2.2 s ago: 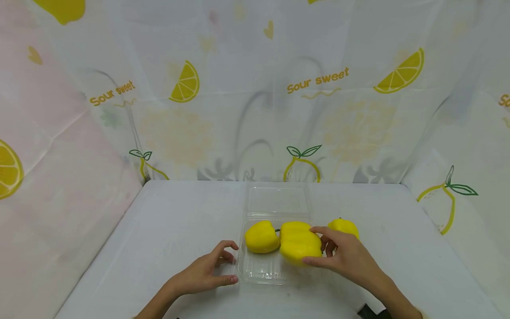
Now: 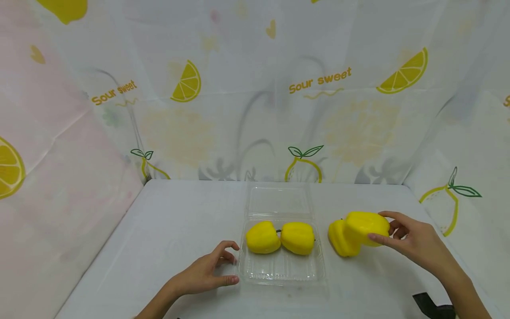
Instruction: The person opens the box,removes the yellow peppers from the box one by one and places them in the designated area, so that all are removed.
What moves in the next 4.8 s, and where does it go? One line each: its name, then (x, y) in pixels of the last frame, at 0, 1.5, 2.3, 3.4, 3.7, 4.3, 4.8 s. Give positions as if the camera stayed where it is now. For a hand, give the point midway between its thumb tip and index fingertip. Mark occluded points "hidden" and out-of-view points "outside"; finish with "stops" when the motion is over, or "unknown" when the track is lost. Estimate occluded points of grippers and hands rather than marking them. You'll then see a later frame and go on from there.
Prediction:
yellow bell pepper: (367, 228) (384, 232) (380, 237) (376, 238) stops
right hand: (372, 228) (386, 231) (382, 235) (374, 232) (371, 232) (371, 229) (362, 226)

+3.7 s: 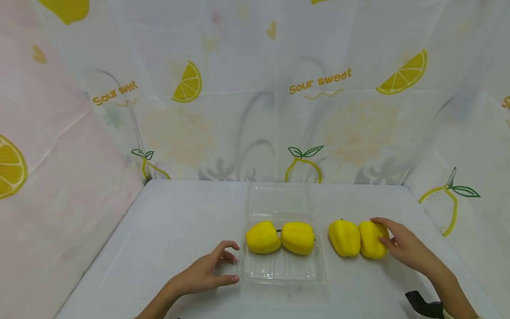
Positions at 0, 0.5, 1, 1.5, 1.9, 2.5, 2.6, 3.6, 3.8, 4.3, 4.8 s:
right hand: (371, 232) (371, 229) (362, 226) (353, 225) (345, 227) (332, 230) (330, 230) (312, 232) (308, 232) (302, 235) (300, 237)

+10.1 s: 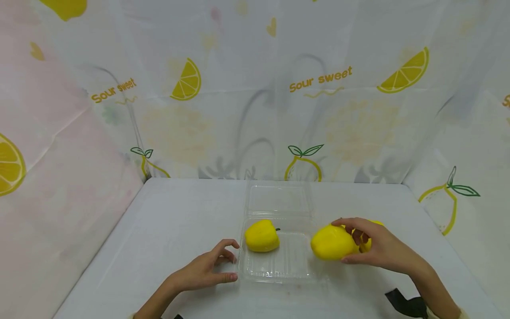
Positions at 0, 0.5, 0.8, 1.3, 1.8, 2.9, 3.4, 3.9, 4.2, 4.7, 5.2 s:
yellow bell pepper: (333, 243) (342, 249) (345, 254) (352, 263) (356, 270) (354, 276) stops
right hand: (334, 243) (344, 249) (348, 253) (354, 261) (357, 268) (354, 273) (354, 270) (356, 266) (354, 259) (333, 244) (319, 239)

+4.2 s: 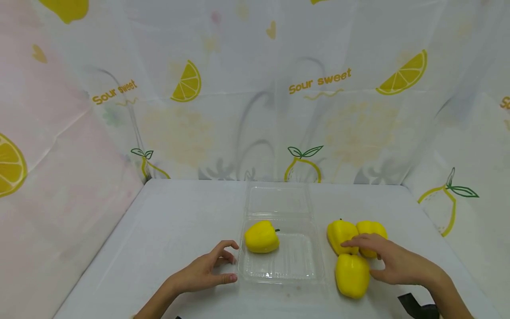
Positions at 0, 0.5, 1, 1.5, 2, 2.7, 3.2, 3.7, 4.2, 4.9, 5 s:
right hand: (353, 260) (332, 244) (319, 240) (307, 237) (298, 238) (286, 239) (280, 240) (275, 240) (270, 241) (266, 242) (265, 242)

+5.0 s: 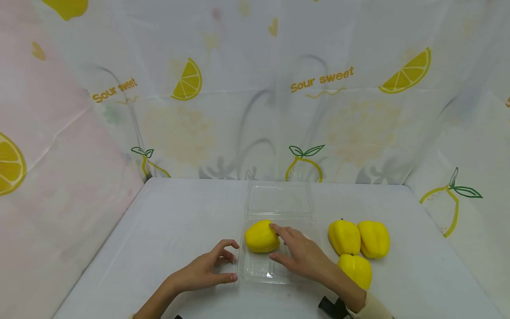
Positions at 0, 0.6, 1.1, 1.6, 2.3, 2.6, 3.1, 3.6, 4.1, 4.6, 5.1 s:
yellow bell pepper: (262, 237) (262, 237) (263, 237) (262, 238) (263, 239) (263, 240) (265, 242) (270, 247) (280, 246) (291, 244) (303, 245)
right hand: (266, 242) (263, 241) (261, 240) (261, 239) (261, 239) (261, 241) (263, 243) (268, 247) (279, 247) (290, 245) (301, 246)

